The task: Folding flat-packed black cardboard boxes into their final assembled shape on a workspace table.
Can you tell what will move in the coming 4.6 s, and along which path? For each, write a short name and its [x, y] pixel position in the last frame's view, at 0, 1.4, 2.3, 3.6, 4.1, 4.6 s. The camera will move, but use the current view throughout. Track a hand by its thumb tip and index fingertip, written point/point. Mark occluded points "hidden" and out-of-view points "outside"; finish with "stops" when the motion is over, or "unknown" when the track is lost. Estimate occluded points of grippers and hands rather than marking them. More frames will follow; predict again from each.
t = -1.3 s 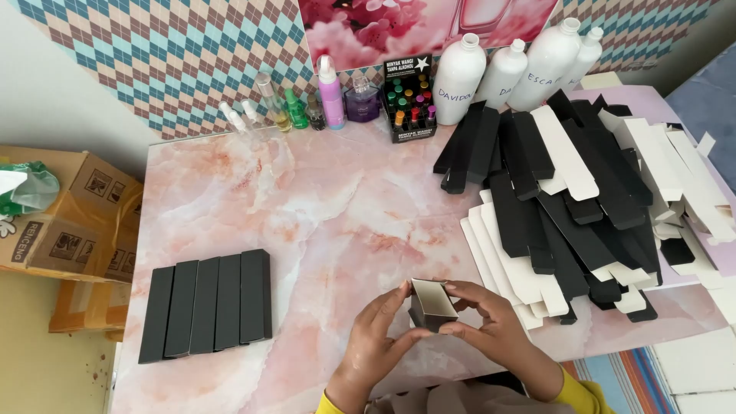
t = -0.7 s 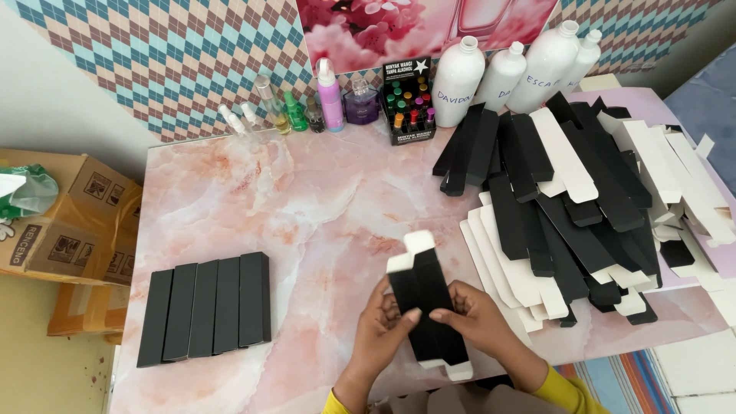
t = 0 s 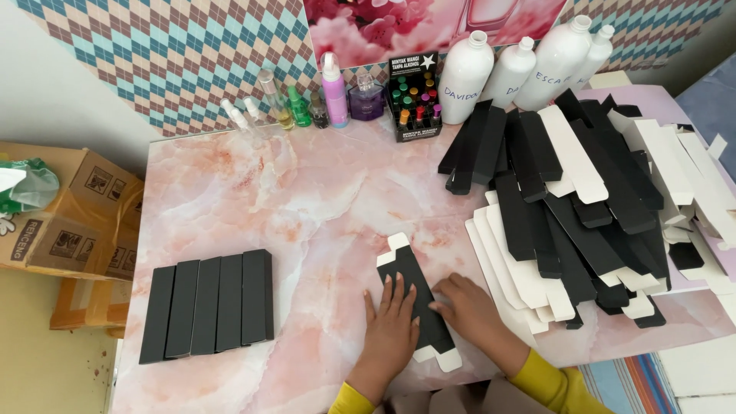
black cardboard box: [416, 302] [415, 304] [418, 312] [402, 336] [416, 259] [403, 275]
left hand: [417, 318]/[414, 286] [432, 314]/[407, 261] [398, 284]/[379, 249] [400, 290]/[395, 279] [368, 270]/[371, 250] [390, 281]/[363, 245]
right hand: [433, 305]/[436, 294] [420, 283]/[426, 258] [420, 272]/[426, 236] [412, 286]/[416, 275] [464, 258]/[462, 246] [422, 327]/[410, 322]

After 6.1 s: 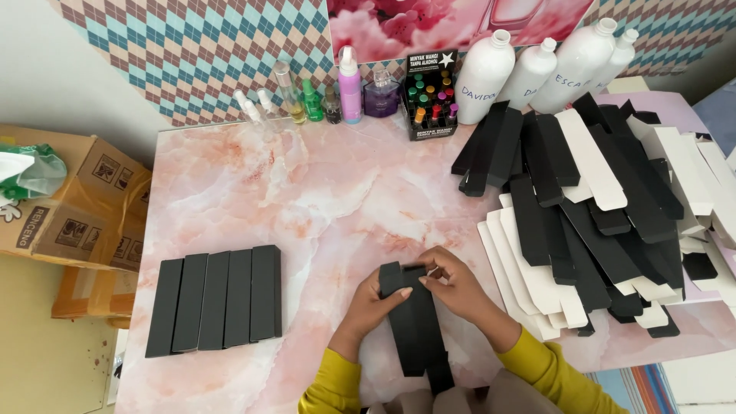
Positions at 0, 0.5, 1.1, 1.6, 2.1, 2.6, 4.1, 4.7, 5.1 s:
black cardboard box: [414, 322] [414, 325] [414, 324] [413, 331] [413, 336] [434, 291] [434, 312] [440, 307] [447, 306]
left hand: [409, 292]/[408, 269] [411, 298]/[404, 263] [398, 281]/[384, 270] [407, 284]/[402, 282] [405, 286]/[404, 280] [449, 323]/[411, 264] [449, 327]/[422, 274] [442, 323]/[413, 296] [449, 322]/[445, 296]
right hand: [421, 277]/[411, 259] [417, 284]/[420, 271] [421, 278]/[421, 271] [416, 282]/[418, 279] [417, 282]/[413, 282] [470, 279]/[471, 270] [453, 321]/[448, 298] [460, 321]/[461, 289] [466, 325]/[454, 308]

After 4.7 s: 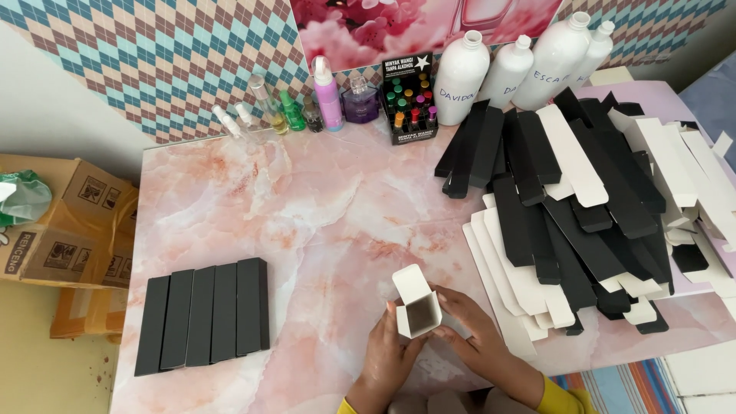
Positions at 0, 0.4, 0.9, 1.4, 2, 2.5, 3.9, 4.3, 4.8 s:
black cardboard box: [419, 314] [423, 314] [423, 315] [424, 310] [355, 287] [421, 286] [420, 315] [422, 318] [419, 312]
left hand: [424, 329]/[390, 305] [428, 329]/[420, 304] [432, 331]/[412, 313] [430, 329]/[429, 322] [315, 291]/[301, 279] [387, 310]/[379, 301] [428, 335]/[417, 302] [425, 333]/[404, 311] [422, 327]/[418, 323]
right hand: [439, 328]/[437, 296] [443, 332]/[430, 316] [450, 329]/[445, 322] [453, 333]/[440, 324] [448, 334]/[475, 271] [431, 311]/[443, 276] [440, 331]/[424, 312] [442, 334]/[446, 317] [442, 330]/[430, 326]

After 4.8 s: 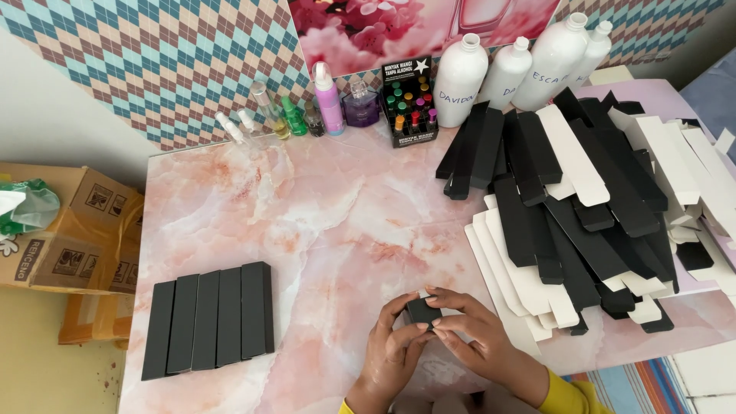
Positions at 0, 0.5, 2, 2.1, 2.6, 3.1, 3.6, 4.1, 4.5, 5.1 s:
left hand: [426, 328]/[421, 324] [426, 332]/[422, 323] [433, 363]/[406, 312] [436, 365]/[405, 309] [438, 368]/[402, 308] [438, 368]/[415, 310] [440, 368]/[415, 312] [440, 367]/[414, 310] [433, 363]/[409, 311] [438, 364]/[417, 315]
right hand: [445, 331]/[433, 327] [439, 332]/[434, 323] [421, 256]/[419, 262] [417, 274]/[420, 259] [413, 314]/[422, 267] [428, 253]/[432, 255] [418, 309]/[419, 263] [425, 252]/[433, 254] [429, 274]/[439, 246] [424, 276]/[429, 250]

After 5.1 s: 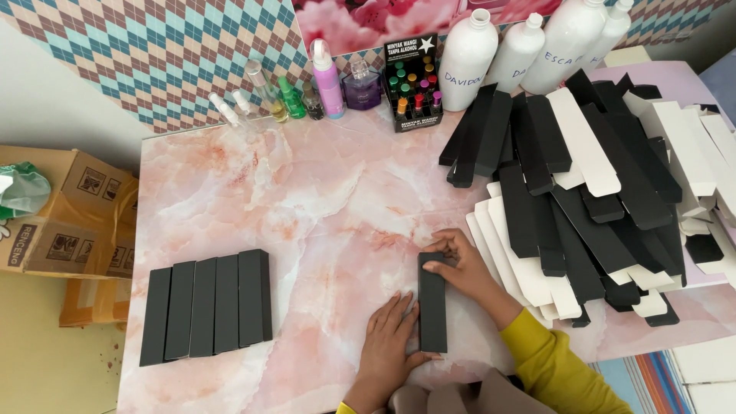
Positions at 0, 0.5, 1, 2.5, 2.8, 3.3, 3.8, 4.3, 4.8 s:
black cardboard box: [432, 301] [428, 297] [431, 307] [431, 304] [431, 303] [426, 294] [338, 297] [295, 292] [286, 293]
left hand: [440, 354]/[419, 305] [435, 352]/[425, 307] [441, 360]/[417, 305] [438, 359]/[417, 304] [439, 356]/[416, 304] [426, 344]/[432, 327] [342, 349]/[336, 333] [298, 335]/[289, 315] [292, 336]/[283, 314]
right hand: [427, 265]/[433, 239] [441, 240]/[441, 239] [421, 328]/[418, 259] [419, 304]/[421, 251] [425, 259]/[432, 242] [434, 248]/[432, 256] [330, 278]/[329, 254] [279, 269]/[263, 246] [265, 268]/[249, 250]

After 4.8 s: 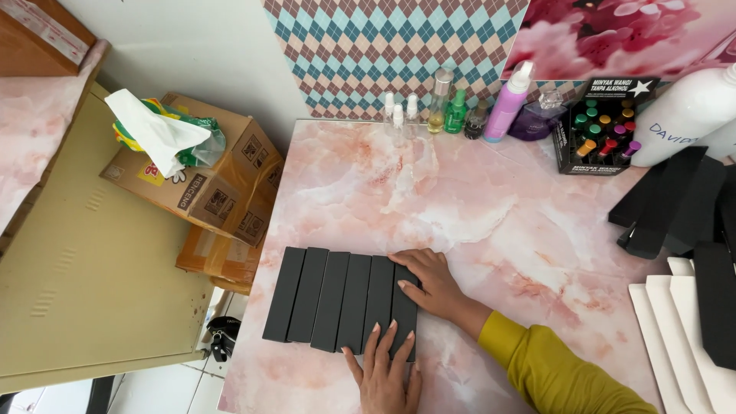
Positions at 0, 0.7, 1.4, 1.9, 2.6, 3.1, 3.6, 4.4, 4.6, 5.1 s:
black cardboard box: [721, 308] [721, 308] [721, 308] [721, 308] [719, 321] [721, 323] [665, 384] [532, 364] [544, 360] [540, 367]
left hand: [415, 363]/[412, 336] [413, 362]/[411, 336] outside/[535, 383] outside [734, 412]/outside outside outside [580, 363]/[534, 317] [593, 367]/[553, 317] [576, 413]/[561, 332]
right hand: [401, 281]/[388, 258] [398, 288]/[391, 252] [503, 408]/[486, 371] outside [728, 394]/[731, 367] outside outside [567, 402]/[568, 361] [581, 401]/[584, 363] [581, 376]/[601, 372]

